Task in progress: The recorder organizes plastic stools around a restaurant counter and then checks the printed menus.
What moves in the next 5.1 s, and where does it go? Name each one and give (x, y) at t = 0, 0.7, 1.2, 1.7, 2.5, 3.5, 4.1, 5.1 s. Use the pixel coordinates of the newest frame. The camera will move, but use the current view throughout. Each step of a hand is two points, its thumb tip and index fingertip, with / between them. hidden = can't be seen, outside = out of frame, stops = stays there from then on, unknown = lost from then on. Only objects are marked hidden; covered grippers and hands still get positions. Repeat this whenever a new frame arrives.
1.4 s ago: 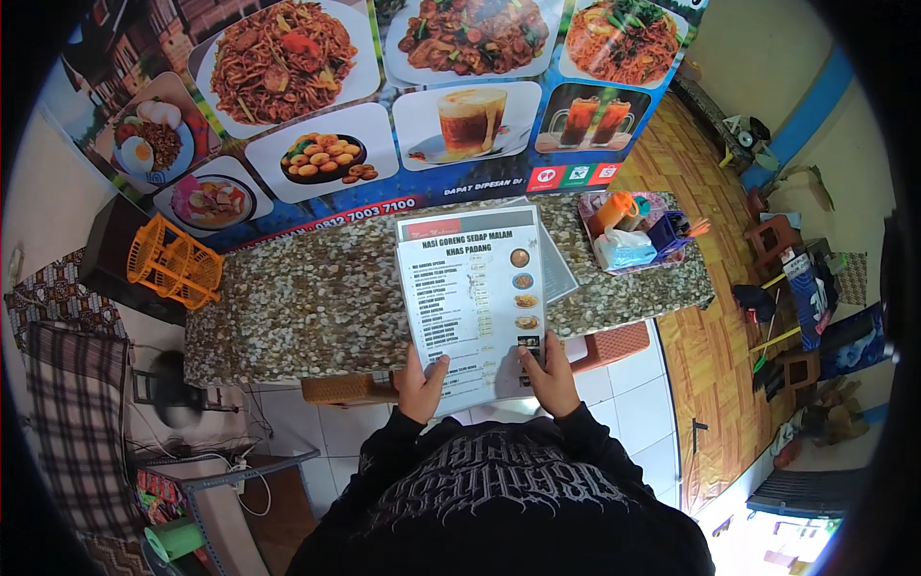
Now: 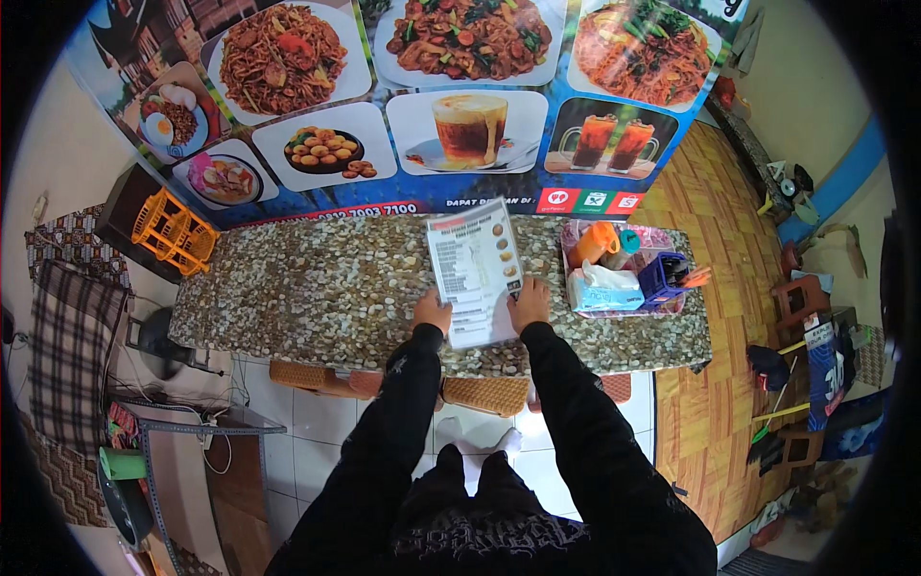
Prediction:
stack of laminated menus: (476, 274) (484, 287) (481, 272) (480, 315) (437, 329) (448, 309) (480, 336) (517, 291)
left hand: (447, 303)/(441, 296) (458, 306)/(443, 307) (447, 311)/(434, 307) (442, 318)/(416, 309) (445, 337)/(443, 339) (419, 346)/(420, 342) (436, 351)/(435, 338) (477, 314)/(472, 300)
right hand: (508, 300)/(524, 280) (514, 309)/(540, 292) (508, 314)/(520, 302) (509, 327)/(517, 335) (482, 338)/(478, 325) (500, 366)/(506, 341) (519, 377)/(540, 343) (549, 329)/(563, 308)

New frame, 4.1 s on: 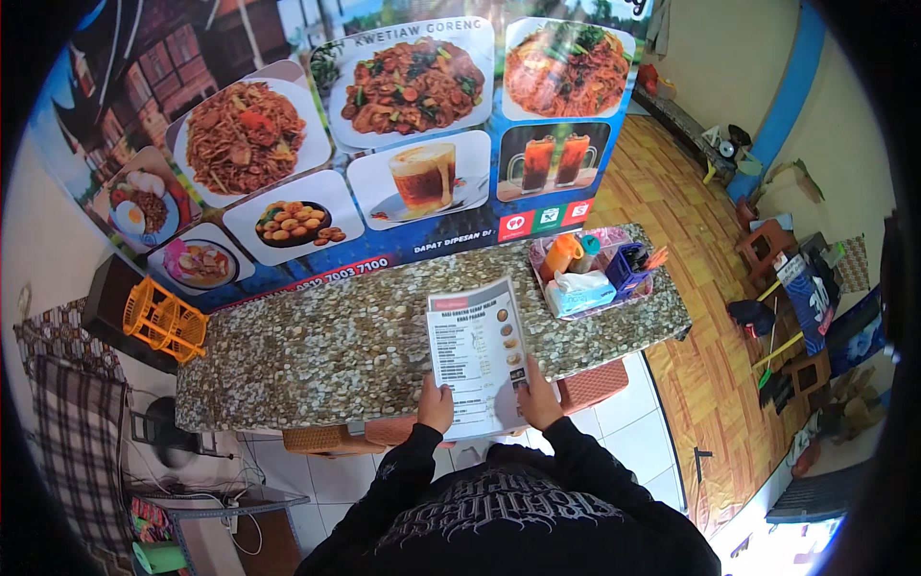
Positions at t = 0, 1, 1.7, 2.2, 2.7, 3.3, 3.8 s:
stack of laminated menus: (479, 360) (499, 316) (506, 319) (507, 318) (505, 313) (506, 312) (507, 304)
left hand: (443, 384)/(439, 373) (468, 346)/(460, 334) (473, 343)/(471, 336) (474, 353)/(468, 351) (480, 353)/(475, 350) (481, 358)/(472, 342) (433, 390)/(406, 356)
right hand: (522, 387)/(533, 352) (535, 342)/(542, 320) (536, 344)/(547, 325) (547, 363)/(552, 355) (547, 359)/(553, 348) (548, 359)/(556, 347) (522, 346)/(523, 313)

